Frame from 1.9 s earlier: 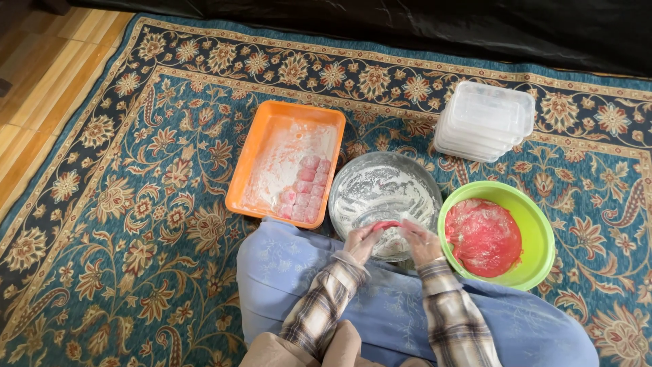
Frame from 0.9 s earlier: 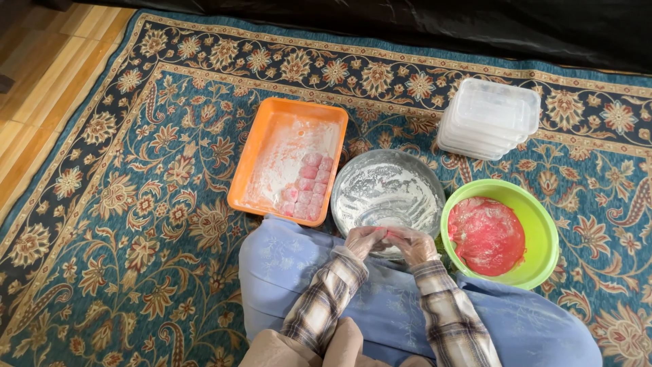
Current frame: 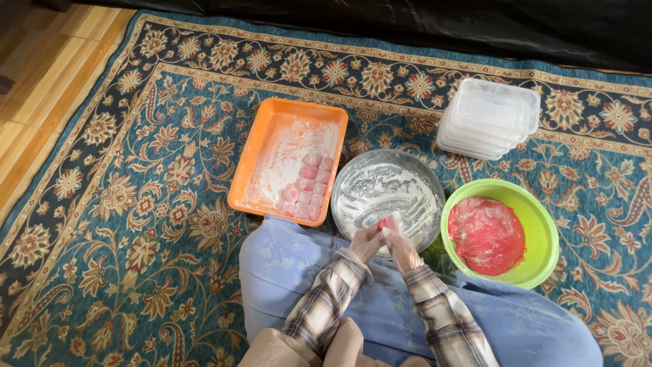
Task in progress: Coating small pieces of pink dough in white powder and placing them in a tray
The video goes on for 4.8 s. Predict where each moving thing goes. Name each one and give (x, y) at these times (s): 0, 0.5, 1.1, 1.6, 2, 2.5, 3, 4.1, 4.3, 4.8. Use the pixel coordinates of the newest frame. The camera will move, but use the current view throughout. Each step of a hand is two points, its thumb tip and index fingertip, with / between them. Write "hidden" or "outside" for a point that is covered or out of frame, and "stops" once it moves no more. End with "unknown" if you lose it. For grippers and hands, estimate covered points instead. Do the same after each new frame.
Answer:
small piece of pink dough: (382, 224) (388, 230) (391, 230) (388, 226) (377, 222) (388, 236) (396, 229) (381, 228) (388, 231) (397, 223)
left hand: (392, 226)/(389, 220) (387, 225)/(390, 229) (385, 226)/(383, 228) (389, 230)/(386, 225) (390, 225)/(389, 224) (391, 228)/(392, 230) (389, 225)/(389, 227) (371, 237)/(389, 229) (397, 242)/(397, 235) (366, 213)/(382, 219)
right hand: (385, 234)/(385, 223) (398, 241)/(387, 227) (402, 230)/(405, 223) (396, 229)/(399, 223) (396, 225)/(389, 222) (382, 238)/(379, 228) (414, 232)/(416, 225) (395, 240)/(388, 220) (380, 234)/(383, 227) (386, 226)/(393, 216)

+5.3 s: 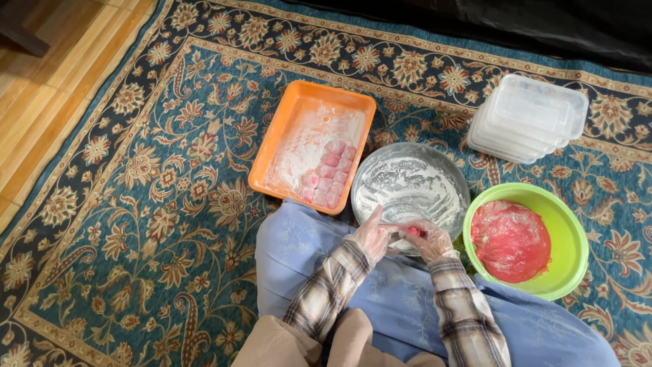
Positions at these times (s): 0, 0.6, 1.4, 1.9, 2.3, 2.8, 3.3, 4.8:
small piece of pink dough: (414, 231) (406, 240) hidden hidden (397, 237) (397, 233) (397, 221) (399, 228)
left hand: (379, 205)/(410, 227) (366, 197)/(371, 198) (352, 200)/(356, 190) (347, 199)/(354, 191) (358, 202)/(359, 191) (377, 211)/(376, 199) (399, 227)/(396, 217) (399, 214)/(399, 224)
right hand: (402, 235)/(405, 224) (400, 240)/(397, 226) (368, 231)/(370, 222) (397, 219)/(395, 215) (393, 227)/(394, 224) (388, 226)/(395, 224) (402, 220)/(397, 215) (389, 236)/(398, 211)

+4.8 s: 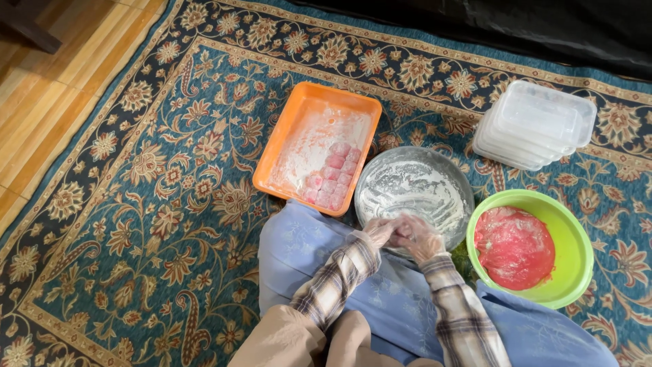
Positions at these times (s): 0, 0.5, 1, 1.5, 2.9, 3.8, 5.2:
small piece of pink dough: (403, 230) (404, 231) (404, 232) (404, 233) (411, 232) hidden (417, 219)
left hand: (404, 217)/(404, 227) (395, 222)/(400, 226) (411, 221)/(411, 213) (403, 224)/(402, 223) (409, 223)/(407, 224) (417, 224)/(413, 222) (417, 224)/(413, 220)
right hand: (393, 238)/(402, 214) (404, 241)/(404, 209) (402, 227)/(407, 219) (404, 229)/(406, 224) (404, 231)/(409, 221) (417, 233)/(414, 227) (422, 228)/(430, 218)

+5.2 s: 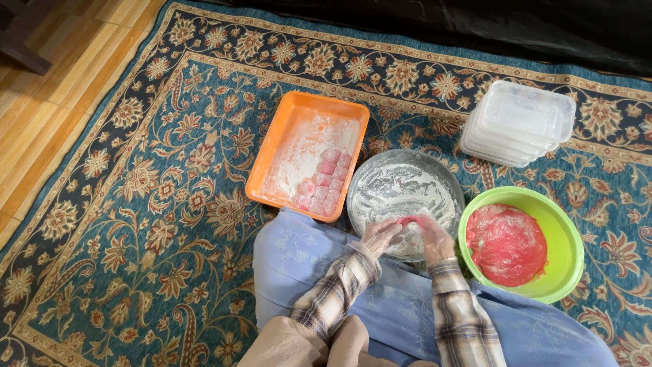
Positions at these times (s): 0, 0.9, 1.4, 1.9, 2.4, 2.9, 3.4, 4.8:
small piece of pink dough: (407, 220) (402, 234) (410, 228) (392, 220) (404, 237) (407, 226) (391, 221) (395, 223)
left hand: (407, 225)/(403, 221) (404, 228)/(401, 227) (396, 222)/(391, 222) (402, 224)/(395, 219) (404, 230)/(401, 228) (394, 221)/(390, 220) (402, 226)/(395, 218) (405, 228)/(402, 221)
right hand: (414, 228)/(421, 218) (401, 235)/(404, 227) (426, 226)/(431, 223) (410, 239)/(402, 229) (398, 235)/(397, 225) (427, 226)/(431, 222) (413, 236)/(411, 234) (395, 239)/(396, 223)

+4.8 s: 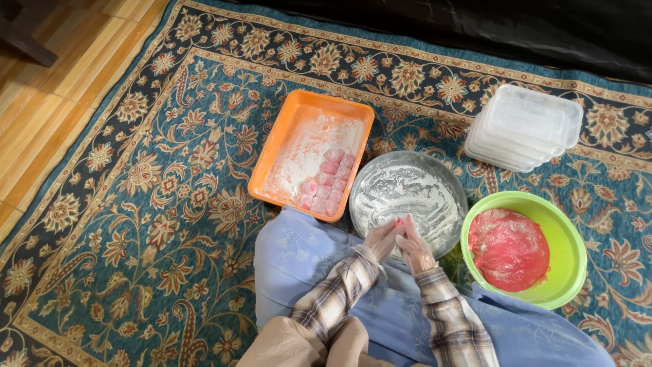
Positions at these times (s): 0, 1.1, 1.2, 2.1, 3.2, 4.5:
small piece of pink dough: (399, 223) (409, 226) (412, 225) (404, 226) (410, 228) (410, 232)
left hand: (410, 228)/(407, 221) (398, 222)/(393, 221) (396, 222)/(391, 220) (402, 227)/(406, 225) stops
right hand: (398, 239)/(400, 223) (424, 231)/(430, 224) (427, 230)/(434, 224) (405, 246)/(414, 221) (418, 230)/(424, 224) (415, 236)/(415, 229)

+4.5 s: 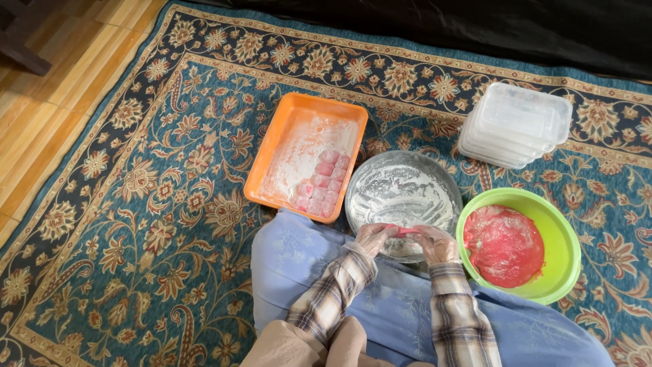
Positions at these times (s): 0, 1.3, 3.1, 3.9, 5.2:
right hand: (411, 235)/(411, 228) (410, 240)/(417, 220) (409, 238)/(404, 221) (411, 236)/(415, 229) (398, 245)/(400, 223)

